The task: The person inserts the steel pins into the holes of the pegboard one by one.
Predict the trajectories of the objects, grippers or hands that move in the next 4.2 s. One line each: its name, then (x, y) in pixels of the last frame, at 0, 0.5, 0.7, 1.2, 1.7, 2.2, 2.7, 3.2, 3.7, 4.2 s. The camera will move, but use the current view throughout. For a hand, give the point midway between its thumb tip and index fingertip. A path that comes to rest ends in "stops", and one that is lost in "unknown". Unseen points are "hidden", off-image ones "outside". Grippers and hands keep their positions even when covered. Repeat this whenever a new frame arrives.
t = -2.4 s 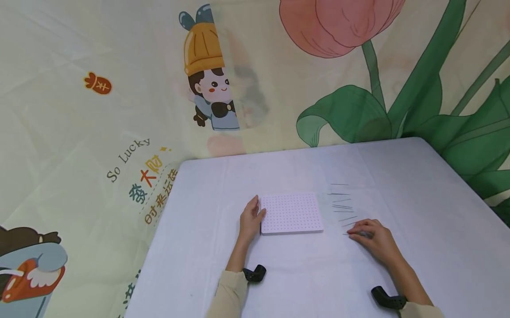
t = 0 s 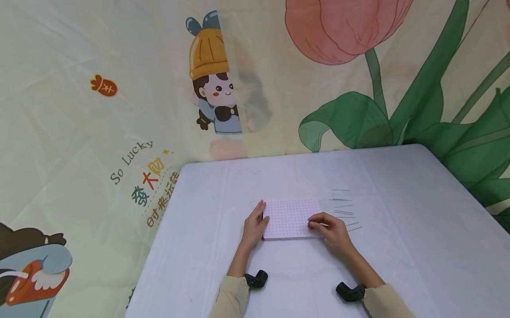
right hand: (310, 224) (307, 226) (307, 227) (307, 229) (307, 230) (307, 229) (325, 213) (358, 222) (350, 229) (348, 232)

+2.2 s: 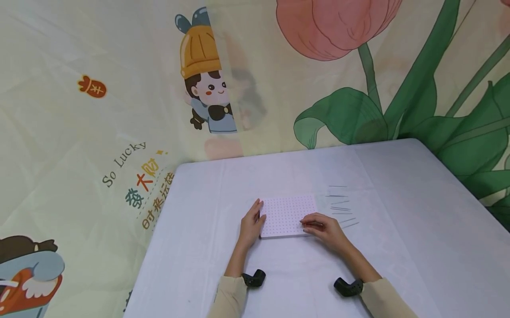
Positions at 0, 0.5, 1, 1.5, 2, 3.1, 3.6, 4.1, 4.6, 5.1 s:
thin steel pin: (351, 225) (351, 225) (351, 225) (351, 227) (349, 228) (349, 229) (348, 223) (336, 216) (314, 215) (305, 221)
right hand: (303, 227) (321, 211) (354, 218) (346, 226) (345, 229) (345, 230) (346, 224) (336, 217) (314, 211) (306, 217)

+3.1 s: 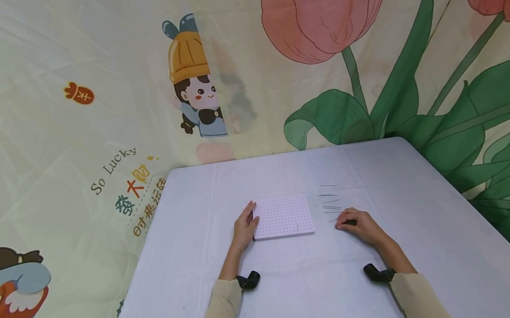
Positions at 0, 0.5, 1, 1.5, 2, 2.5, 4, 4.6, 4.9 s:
thin steel pin: (339, 226) (338, 221) (327, 215) (305, 214) (297, 220) stops
right hand: (336, 228) (337, 222) (327, 215) (305, 211) (298, 216) (297, 219) (295, 224) (299, 214) (324, 203)

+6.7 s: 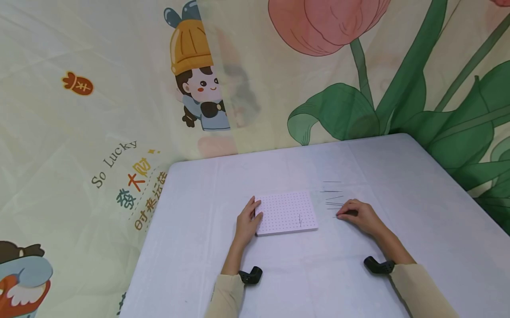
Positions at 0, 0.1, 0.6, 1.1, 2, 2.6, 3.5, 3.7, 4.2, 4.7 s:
thin steel pin: (340, 216) (341, 216) (339, 214) (326, 205) (297, 214) stops
right hand: (337, 217) (337, 217) (337, 214) (325, 205) (298, 212) (297, 215) (298, 215) (298, 216) (308, 203) (334, 202)

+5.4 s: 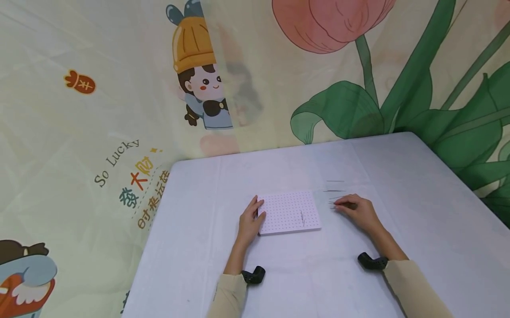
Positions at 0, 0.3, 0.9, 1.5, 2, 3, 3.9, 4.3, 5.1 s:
thin steel pin: (337, 208) (337, 208) (337, 208) (337, 209) (336, 207) (315, 199) (301, 211) stops
right hand: (335, 206) (335, 207) (335, 209) (336, 210) (335, 207) (315, 197) (300, 209) stops

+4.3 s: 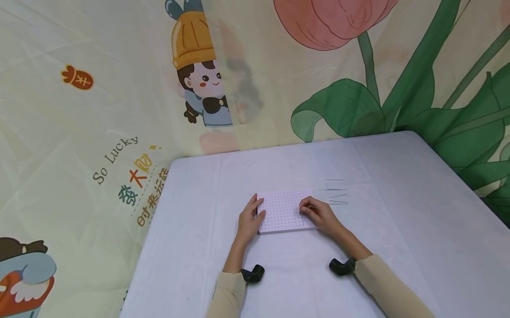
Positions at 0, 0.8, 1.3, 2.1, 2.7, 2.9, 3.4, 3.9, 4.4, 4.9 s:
thin steel pin: (339, 204) (339, 204) (339, 204) (339, 204) (338, 206) (338, 206) (337, 208) (337, 209) (334, 202) (323, 198)
right hand: (300, 210) (301, 209) (330, 190) (336, 203) (335, 207) (334, 207) (336, 208) (335, 209) (334, 204) (321, 199)

